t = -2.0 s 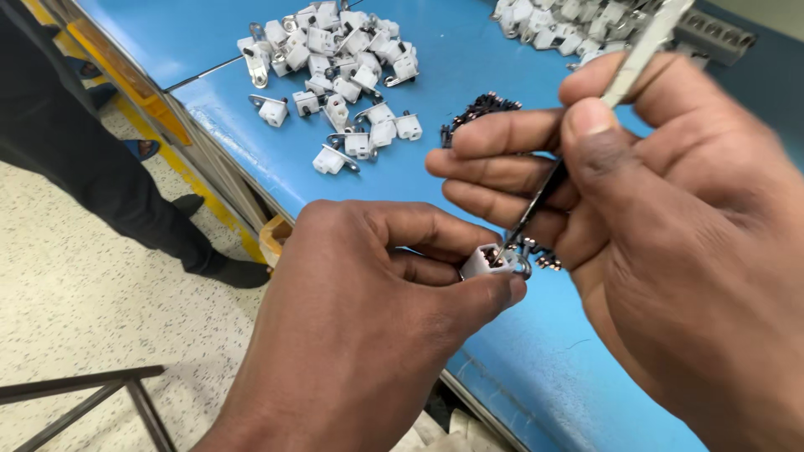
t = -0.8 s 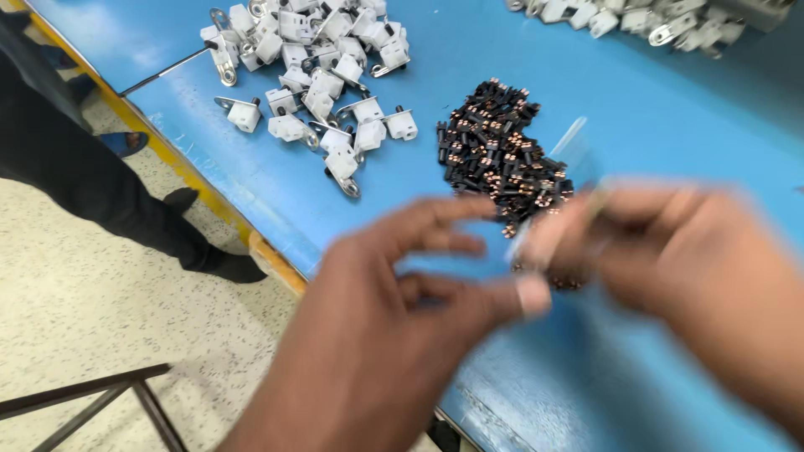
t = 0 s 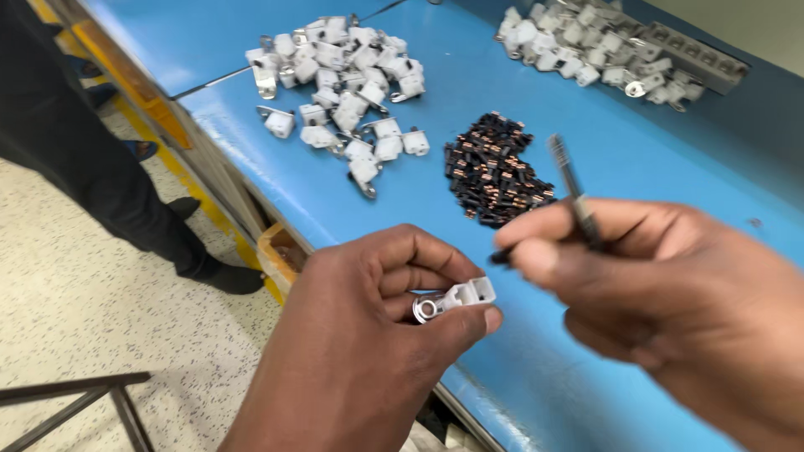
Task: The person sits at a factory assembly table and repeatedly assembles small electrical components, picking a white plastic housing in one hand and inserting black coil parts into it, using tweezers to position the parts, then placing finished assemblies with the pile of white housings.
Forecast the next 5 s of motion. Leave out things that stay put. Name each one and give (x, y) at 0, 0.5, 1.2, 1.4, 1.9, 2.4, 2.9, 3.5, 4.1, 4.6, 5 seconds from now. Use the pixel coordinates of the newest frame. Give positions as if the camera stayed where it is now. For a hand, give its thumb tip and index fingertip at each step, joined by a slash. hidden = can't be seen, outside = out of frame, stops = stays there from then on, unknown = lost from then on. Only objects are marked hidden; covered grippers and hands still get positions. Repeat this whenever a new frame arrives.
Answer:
metal tweezers: (578, 201) (580, 214) (668, 161) (648, 172) (684, 159) (703, 116) (508, 298) (601, 268) (663, 243) (587, 268) (699, 229)
white plastic housing with metal tab: (465, 295) (468, 280) (514, 294) (527, 291) (449, 245) (406, 206) (366, 171) stops
white plastic housing with metal tab: hidden hidden hidden hidden hidden (652, 110) (420, 295) (455, 343) (519, 312) (516, 309) (538, 308)
small black part with copper contacts: (501, 256) (491, 265) (526, 289) (540, 287) hidden hidden hidden hidden hidden hidden hidden
small black part with copper contacts: hidden hidden hidden hidden hidden hidden hidden (556, 279) (573, 272) (555, 284) (535, 298)
left hand: (498, 322)/(474, 303) (495, 298)/(475, 286) (527, 328)/(503, 310) (554, 316)/(534, 305) (445, 266)/(437, 268) (465, 191)/(451, 204) (414, 305)/(408, 325) (462, 371)/(448, 370) (521, 344)/(515, 337) (527, 315)/(527, 291) (556, 322)/(547, 306)
right hand: (544, 246)/(531, 246) (533, 269)/(537, 256) (699, 130)/(671, 118) (665, 150)/(644, 140) (660, 157)/(663, 143) (647, 129)/(660, 137) (497, 325)/(491, 305) (573, 300)/(592, 281) (615, 263)/(595, 281) (563, 296)/(560, 314) (683, 178)/(647, 198)

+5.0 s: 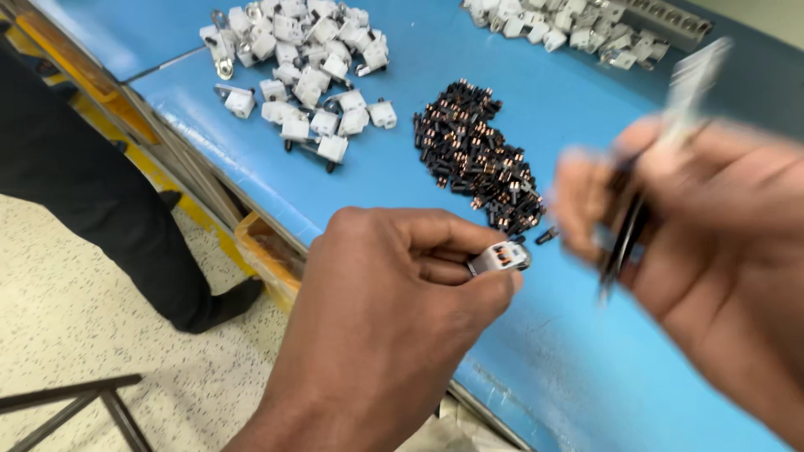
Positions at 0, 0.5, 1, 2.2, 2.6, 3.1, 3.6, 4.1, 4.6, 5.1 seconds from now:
metal tweezers: (653, 169) (666, 135) (666, 88) (589, 224) (577, 228) (598, 206) (555, 200) (574, 191) (652, 115) (690, 82)
white plastic housing with metal tab: (500, 259) (519, 267) (424, 222) (364, 161) stops
white plastic housing with metal tab: hidden hidden hidden (471, 293) (477, 276) (491, 269) (488, 277) (499, 267) (527, 255) (423, 212)
small black part with copper contacts: (502, 255) (525, 266) hidden hidden hidden hidden hidden hidden hidden hidden
small black part with copper contacts: (546, 235) (546, 235) (546, 235) (535, 241) (543, 238) (521, 258) (527, 278) (514, 267) (542, 252) hidden
left hand: (522, 275)/(515, 262) (528, 294)/(514, 282) (427, 249)/(423, 256) (495, 321)/(474, 322) (507, 304)/(484, 291) (517, 298)/(498, 287) (521, 297)/(515, 258) (544, 300)/(521, 283) (555, 301)/(522, 286) (435, 240)/(420, 232)
right hand: (636, 120)/(603, 143) (653, 135)/(628, 126) (639, 102)/(638, 101) (554, 249)/(564, 251) (543, 248)/(559, 247) (547, 281)/(575, 264) (518, 319)/(547, 274) (566, 203)/(549, 195) (637, 40)/(604, 44) (663, 90)/(656, 82)

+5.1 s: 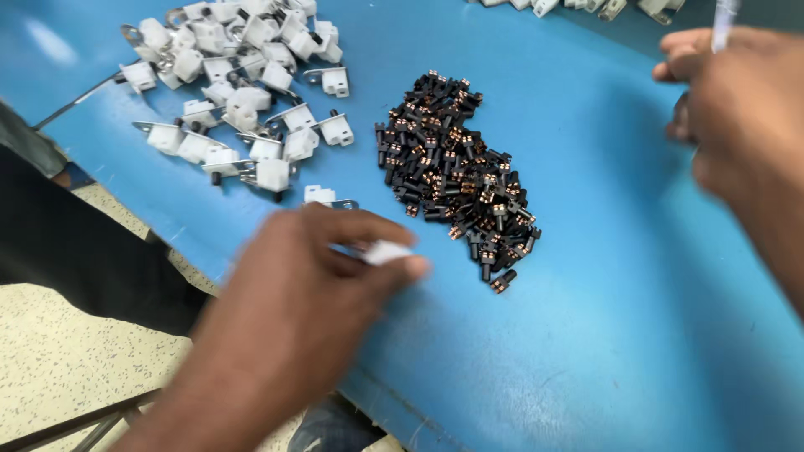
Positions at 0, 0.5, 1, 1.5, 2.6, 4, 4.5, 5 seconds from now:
metal tweezers: (721, 35) (673, 120) (620, 215) (593, 210) (594, 434) (675, 143) (706, 46) (646, 105)
white plastic housing with metal tab: (387, 252) (352, 229) (315, 203) stops
white plastic housing with metal tab: hidden hidden (437, 370) (445, 377) (438, 331) (491, 307) (357, 228) (308, 160)
small black part with copper contacts: hidden hidden hidden (532, 233) hidden (504, 292) hidden hidden
left hand: (410, 279)/(396, 262) (411, 208)/(400, 185) (474, 395)/(460, 372) (486, 403)/(473, 382) (492, 358)/(502, 325) (534, 353)/(489, 327) (391, 257)/(374, 251) (463, 255)/(447, 237)
right hand: (686, 48)/(677, 39) (661, 33)/(665, 36) (557, 254)/(572, 249) (545, 243)/(567, 249) (518, 364)/(499, 317) outside (668, 17)/(668, 14) (623, 157)/(623, 158)

